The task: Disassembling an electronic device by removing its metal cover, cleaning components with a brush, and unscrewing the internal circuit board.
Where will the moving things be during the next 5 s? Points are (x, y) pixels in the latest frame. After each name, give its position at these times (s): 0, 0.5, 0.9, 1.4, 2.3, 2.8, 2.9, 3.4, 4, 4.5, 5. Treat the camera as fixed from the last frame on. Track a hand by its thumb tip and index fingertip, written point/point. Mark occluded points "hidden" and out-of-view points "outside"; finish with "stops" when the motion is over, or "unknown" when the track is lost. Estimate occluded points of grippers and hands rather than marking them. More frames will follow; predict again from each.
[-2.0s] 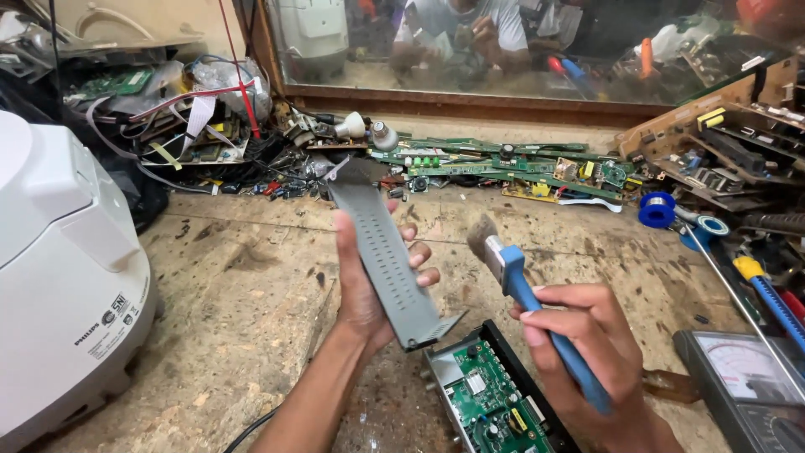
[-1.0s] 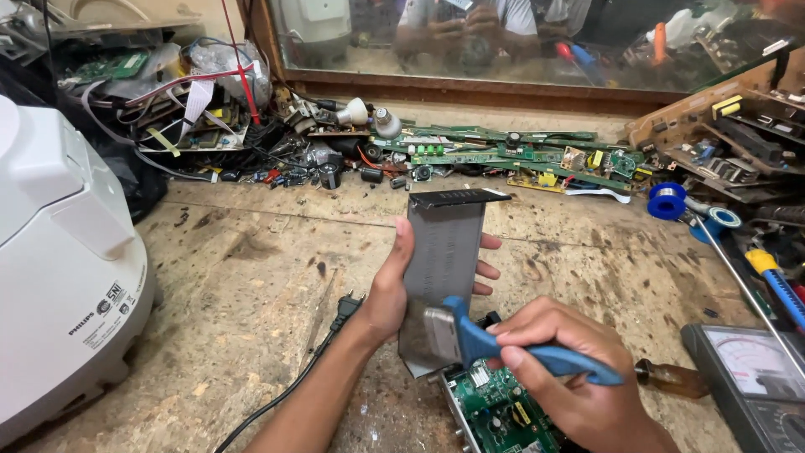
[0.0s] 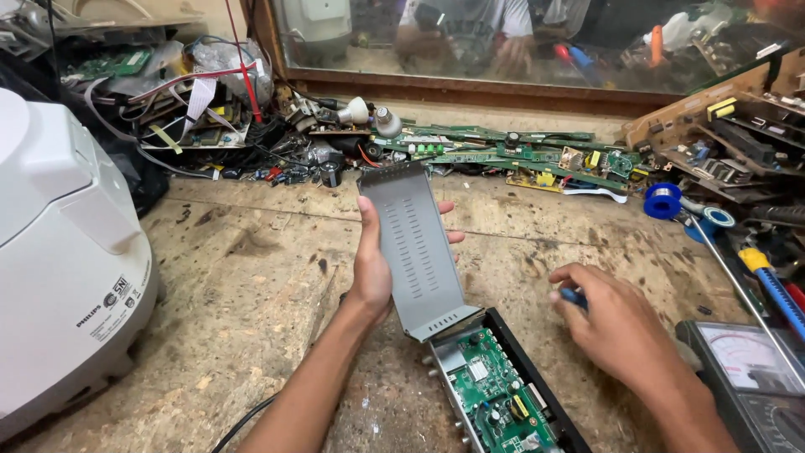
grey vented metal cover: (416, 252) (441, 254) (516, 230) (467, 261) (487, 240) (466, 264) (465, 264) (471, 268) (464, 274) (458, 272) (454, 266)
blue-handled brush: (572, 297) (622, 340) stops
left hand: (359, 200)/(443, 197) (373, 220)/(465, 219) (442, 234)/(437, 228) (413, 269)/(415, 250) (397, 263)/(404, 257) (405, 264)/(414, 262) (395, 271)/(415, 255) (384, 273)/(415, 257) (391, 271)/(424, 251) (383, 257)/(409, 241) (428, 263)/(428, 241)
right hand: (555, 306)/(550, 285) (519, 318)/(509, 300) (568, 290)/(556, 271) (530, 295)/(525, 253) (544, 279)/(535, 276) (522, 304)/(511, 291) (523, 306)/(511, 292) (524, 309)/(513, 297) (512, 313)/(499, 296) (512, 310)/(498, 293) (504, 338)/(508, 342)

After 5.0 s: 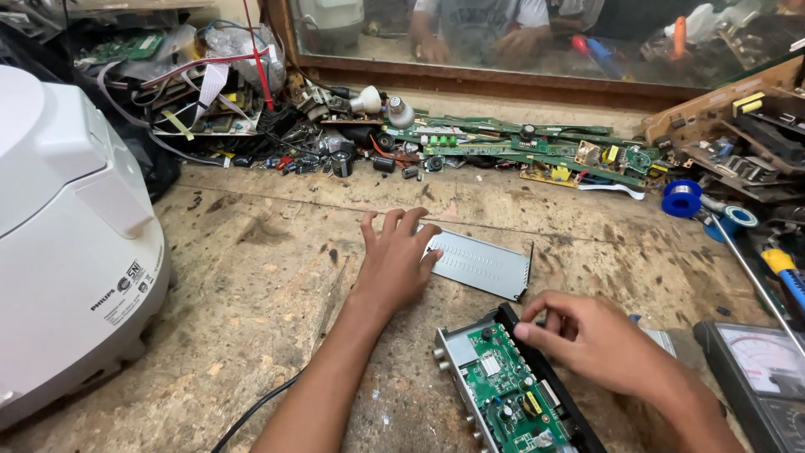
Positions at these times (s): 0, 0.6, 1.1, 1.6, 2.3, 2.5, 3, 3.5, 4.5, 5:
open set-top box with green circuit board: (512, 390) (520, 352) (525, 321) (523, 360) (518, 404) (520, 407) (510, 406) (504, 410) (501, 416) (501, 417)
stubby brown-handled screwdriver: (705, 404) (705, 404) (705, 404) (705, 404) (656, 378) (661, 377) (603, 320) (471, 331) (460, 338) (450, 339)
left hand: (439, 254)/(440, 232) (449, 245)/(441, 229) (484, 254)/(483, 260) (459, 239)/(477, 264) (497, 319)/(481, 326) (492, 334)/(478, 335) (472, 344)/(472, 332) (439, 343)/(456, 332) (437, 340)/(455, 332) (426, 336)/(453, 328)
right hand: (516, 332)/(520, 336) (543, 304)/(549, 298) (548, 287)/(559, 266) (530, 310)/(511, 279) (652, 405)/(657, 377) (672, 410)/(663, 374) (617, 318)/(614, 315) (479, 351)/(492, 309) (461, 368)/(473, 331) (460, 364)/(457, 336)

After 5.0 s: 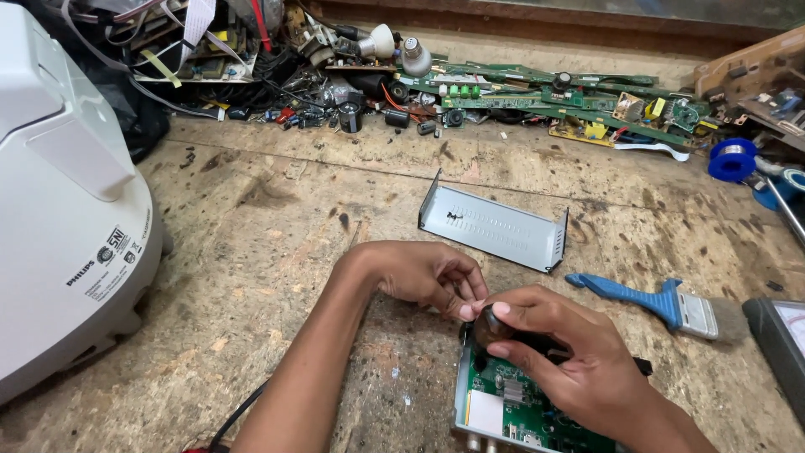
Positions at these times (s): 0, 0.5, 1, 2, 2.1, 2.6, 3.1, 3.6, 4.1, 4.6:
open set-top box with green circuit board: (535, 403) (536, 402) (536, 403) (537, 398) (536, 400) (536, 401) (547, 393) (552, 398) (552, 394) (560, 386)
stubby brown-handled screwdriver: (493, 327) (494, 329) (496, 331) (494, 335) (495, 331) (493, 333) (533, 297) (659, 278) (668, 276) (668, 276)
left hand: (450, 313)/(480, 304) (459, 317)/(481, 305) (465, 317)/(481, 308) (467, 318)/(482, 308) (468, 319)/(484, 309) (454, 317)/(482, 306) (469, 320)/(488, 316) (483, 335)/(491, 326) (498, 328)/(510, 321) (516, 297)/(534, 289)
right hand: (498, 350)/(496, 320) (490, 353)/(503, 321) (491, 360)/(503, 311) (493, 356)/(499, 314) (496, 349)/(502, 311) (503, 348)/(495, 319) (536, 323)/(536, 275) (640, 285)/(627, 254) (593, 332)/(575, 357) (589, 364)/(585, 361)

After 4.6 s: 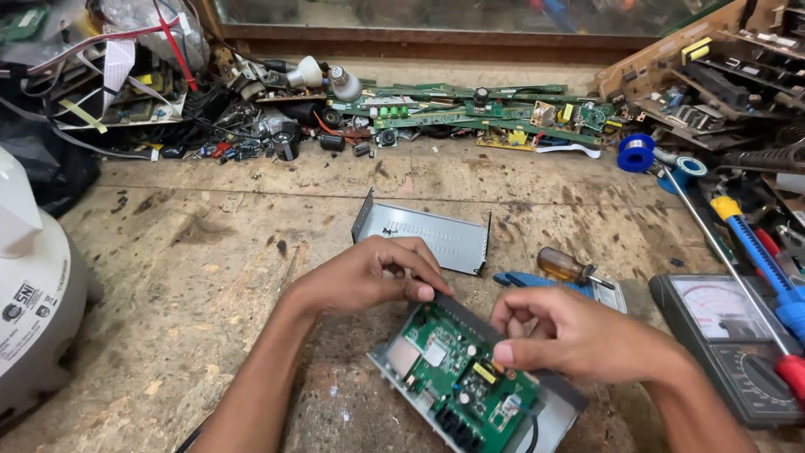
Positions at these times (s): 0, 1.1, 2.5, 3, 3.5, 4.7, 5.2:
open set-top box with green circuit board: (475, 377) (478, 355) (470, 352) (481, 350) (478, 362) (465, 403) (453, 402)
long red-handled screwdriver: (745, 289) (745, 289) (745, 289) (745, 289) (745, 289) (801, 348) outside
left hand: (430, 300)/(447, 291) (448, 279)/(499, 266) (453, 258)/(460, 261) (451, 256)/(453, 271) (436, 243)/(434, 271) (480, 353)/(455, 340) (476, 362)/(460, 349)
right hand: (494, 354)/(502, 352) (524, 365)/(522, 344) (481, 329)/(486, 298) (492, 318)/(485, 294) (485, 321)/(478, 305) outside unknown

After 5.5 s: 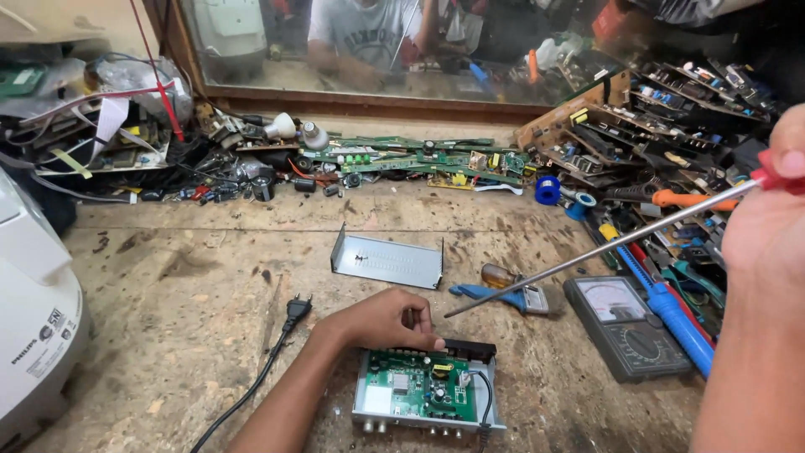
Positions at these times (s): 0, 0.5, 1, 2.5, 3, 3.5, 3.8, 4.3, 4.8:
long red-handled screwdriver: (631, 282) (586, 214) (544, 206) (538, 204) (520, 214) (518, 219) (533, 210) (539, 209) (541, 208)
left hand: (441, 350)/(423, 339) (439, 348)/(420, 341) (439, 346)/(419, 341) (440, 344)/(418, 343) (439, 344)/(435, 339) (435, 346)/(449, 353) stops

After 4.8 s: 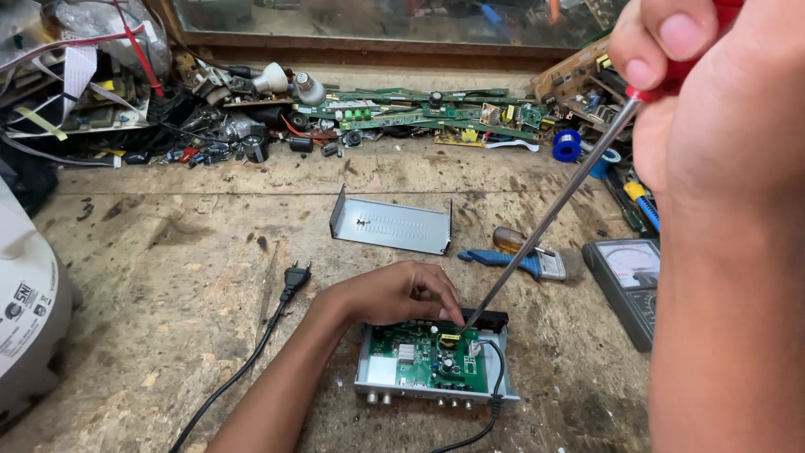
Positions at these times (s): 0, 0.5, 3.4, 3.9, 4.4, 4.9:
long red-handled screwdriver: (591, 160) (596, 156) (553, 142) (505, 143) (543, 137) (539, 138)
left hand: (447, 318)/(460, 325) (447, 319)/(460, 323) (452, 322)/(476, 301) (479, 306)/(480, 308) (494, 331)/(482, 310) (490, 327)/(474, 307)
right hand: outside/(699, 18) outside/(712, 25) outside (543, 37)/(518, 23) (568, 86)/(527, 66) (560, 107)/(525, 120)

